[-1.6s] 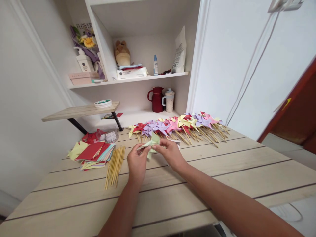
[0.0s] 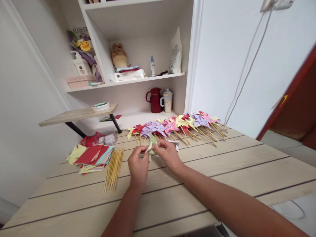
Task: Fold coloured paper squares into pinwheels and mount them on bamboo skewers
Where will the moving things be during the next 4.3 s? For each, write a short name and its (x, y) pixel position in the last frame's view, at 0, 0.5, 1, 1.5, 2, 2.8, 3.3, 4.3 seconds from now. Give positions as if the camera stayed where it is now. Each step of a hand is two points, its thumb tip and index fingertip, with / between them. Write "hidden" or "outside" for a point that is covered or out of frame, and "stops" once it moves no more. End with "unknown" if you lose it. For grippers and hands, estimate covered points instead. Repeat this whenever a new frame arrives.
light green folded paper: (151, 145) (151, 145) (149, 146) (153, 143) (153, 149) (156, 157) (157, 157) (156, 154)
left hand: (149, 150)/(150, 148) (150, 149)/(149, 148) (148, 149)/(147, 149) (147, 150)/(147, 149) (146, 152)/(150, 150) (148, 156)/(154, 155) (145, 159)/(155, 155) (146, 157)/(153, 155)
right hand: (152, 146)/(158, 150) (152, 146)/(157, 151) (151, 147)/(154, 151) (151, 147)/(151, 147) (152, 149)/(153, 145) (154, 154)/(156, 151) (156, 153)/(156, 155) (156, 153)/(153, 153)

